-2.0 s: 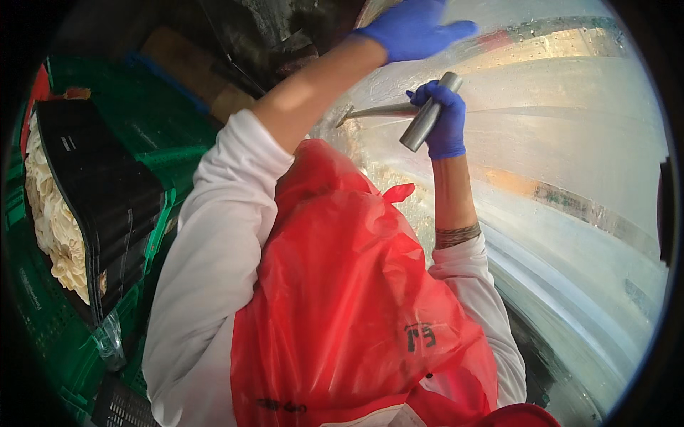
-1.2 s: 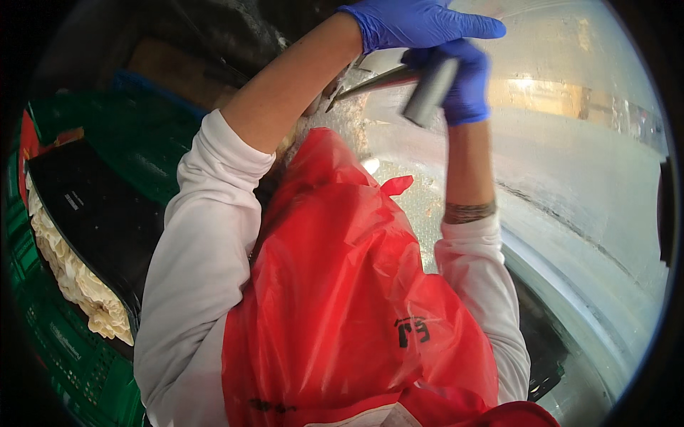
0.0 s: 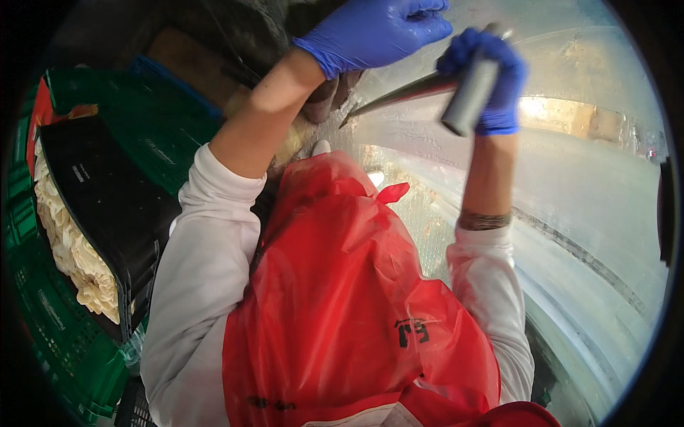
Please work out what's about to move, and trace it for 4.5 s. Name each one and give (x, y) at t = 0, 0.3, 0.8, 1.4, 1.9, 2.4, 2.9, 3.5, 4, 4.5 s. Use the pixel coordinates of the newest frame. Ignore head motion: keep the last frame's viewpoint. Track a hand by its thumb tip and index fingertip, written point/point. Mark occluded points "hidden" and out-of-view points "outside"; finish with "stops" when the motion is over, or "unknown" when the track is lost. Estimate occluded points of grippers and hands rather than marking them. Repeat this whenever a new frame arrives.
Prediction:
long metal floor scraper with T-handle: (415, 90) (399, 104) (479, 91) (468, 78) (412, 118) (414, 168) (411, 263) (399, 229) (371, 312) (362, 297)
left hand: (450, 22)/(442, 20) (455, 26)/(455, 15) (447, 24)/(448, 17) (446, 22)/(449, 14) (401, 117)/(406, 90) (407, 169)/(411, 166) (399, 263)/(401, 265) (386, 214)/(387, 212) (359, 298)/(359, 298) (362, 285)/(360, 285)
right hand: (490, 41)/(469, 39) (456, 80)/(450, 88) (591, 53)/(568, 59) (582, 34)/(562, 36) (462, 109)/(440, 109) (465, 179)/(452, 188) (436, 315)/(439, 312) (410, 272)/(410, 269) (372, 357)/(369, 356) (350, 330)/(349, 327)

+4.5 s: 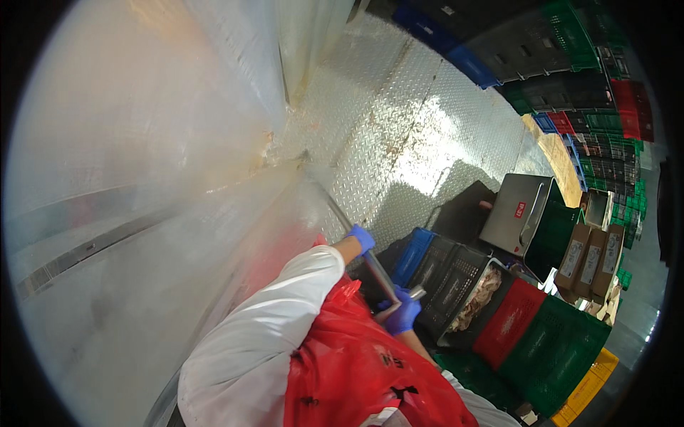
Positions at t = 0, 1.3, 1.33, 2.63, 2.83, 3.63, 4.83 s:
long metal floor scraper with T-handle: (369, 258) (150, 106) (150, 99) (155, 23) (124, 12) (71, 64) (132, 171)
translucent plastic strip curtain: (150, 181) (40, 249) (40, 240) hidden hidden (158, 71) (158, 71)
left hand: (361, 247)/(363, 245) (66, 87)/(67, 69) (60, 100)/(64, 73) (96, 110)/(100, 116) (90, 97)/(94, 101) (113, 120)/(118, 123) (146, 179)/(147, 180)
right hand: (400, 290)/(398, 286) (132, 98)/(142, 99) (129, 92)/(139, 92) (154, 6)/(158, 5) outside (70, 55)/(70, 54) (102, 158)/(105, 164)

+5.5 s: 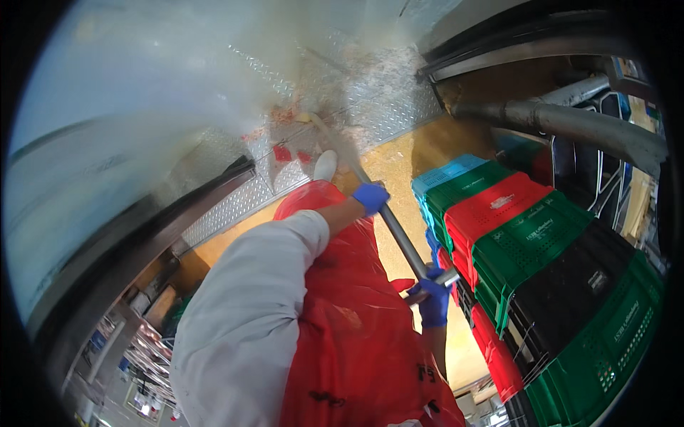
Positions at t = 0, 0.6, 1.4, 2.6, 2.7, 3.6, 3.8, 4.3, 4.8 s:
long metal floor scraper with T-handle: (385, 213) (344, 172) (353, 189) (354, 160) (325, 145) (378, 179) (384, 182) (349, 126) (413, 199)
left hand: (381, 203)/(382, 202) (339, 163)/(338, 159) (359, 181)/(356, 180) (355, 159)/(357, 152) (318, 142)/(326, 132) (378, 188)/(386, 189) (382, 185)/(389, 185) (334, 109)/(339, 107) (403, 197)/(407, 195)
right hand: (425, 283)/(431, 275) (392, 208)/(397, 199) (409, 248)/(405, 229) (389, 241)/(402, 228) (346, 193)/(356, 182) (406, 246)/(417, 248) (408, 247)/(420, 243) (379, 163)/(383, 153) (450, 273)/(461, 273)

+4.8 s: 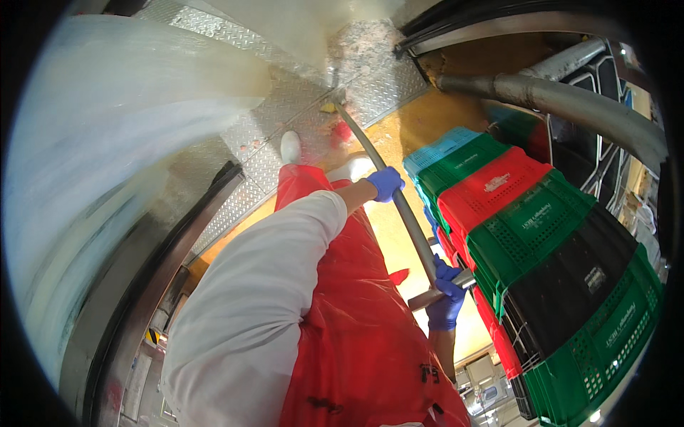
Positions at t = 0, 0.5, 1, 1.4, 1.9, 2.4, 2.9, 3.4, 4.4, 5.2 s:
long metal floor scraper with T-handle: (400, 201) (387, 200) (331, 183) (405, 211) (380, 140) (285, 67) (234, 49) (249, 48) (253, 59) (337, 131)
left hand: (391, 193)/(396, 190) (380, 183)/(382, 179) (326, 170)/(320, 161) (403, 194)/(405, 187) (380, 133)/(390, 127) (317, 84)/(314, 72) (272, 60)/(268, 57) (288, 63)/(284, 58) (263, 65)/(266, 59) (339, 141)/(344, 137)
right hand: (439, 284)/(450, 282) (446, 281)/(454, 269) (374, 216)/(377, 204) (444, 274)/(453, 268) (470, 230)/(468, 198) (238, 56)/(259, 51) (168, 46)/(182, 37) (171, 60)/(188, 38) (235, 75)/(247, 65) (352, 221)/(365, 212)

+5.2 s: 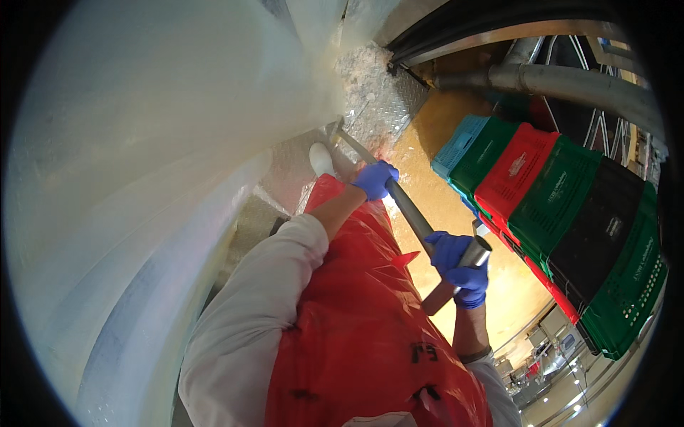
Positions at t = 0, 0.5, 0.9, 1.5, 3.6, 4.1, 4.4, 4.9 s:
long metal floor scraper with T-handle: (398, 194) (304, 181) (426, 227) (355, 245) (454, 280) (482, 299) (501, 248) (489, 185)
left hand: (388, 187)/(391, 183) (293, 173)/(290, 162) (416, 212)/(418, 209) (338, 225)/(339, 218) unknown
right hand: (449, 278)/(453, 268) (338, 201)/(338, 195) (474, 273)/(476, 268) (396, 281)/(400, 278) (477, 280)/(481, 272) (508, 296)/(508, 285) (535, 262)/(532, 253) (530, 214)/(530, 208)

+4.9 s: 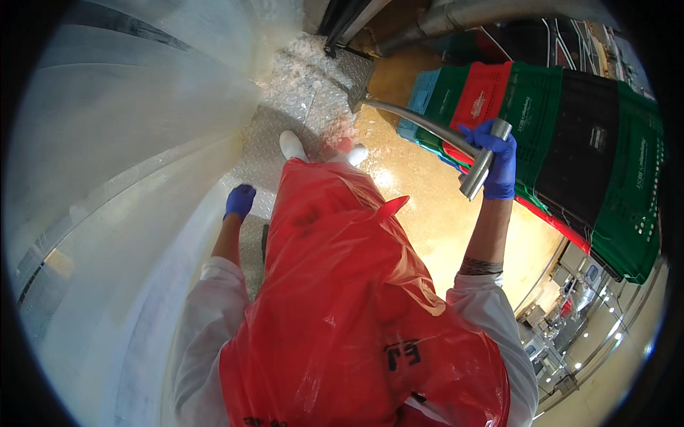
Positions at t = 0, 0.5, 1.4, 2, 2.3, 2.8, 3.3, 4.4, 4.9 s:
long metal floor scraper with T-handle: (430, 124) (424, 121) (312, 40) (322, 47) (339, 5) (331, 51) (305, 89) (300, 127) (414, 147)
left hand: (256, 191)/(253, 189) (398, 139)/(399, 120) (320, 40)/(312, 36) (338, 46)/(328, 41) (353, 24)/(344, 18) (331, 59)/(328, 51) (292, 91)/(291, 80) (283, 129)/(281, 121) (401, 145)/(403, 139)
right hand: (483, 138)/(482, 133) (470, 156)/(467, 141) (313, 13)/(303, 10) (310, 32)/(301, 23) outside (390, 44)/(388, 38) (359, 98)/(357, 92) (355, 134)/(356, 126) (483, 183)/(489, 175)

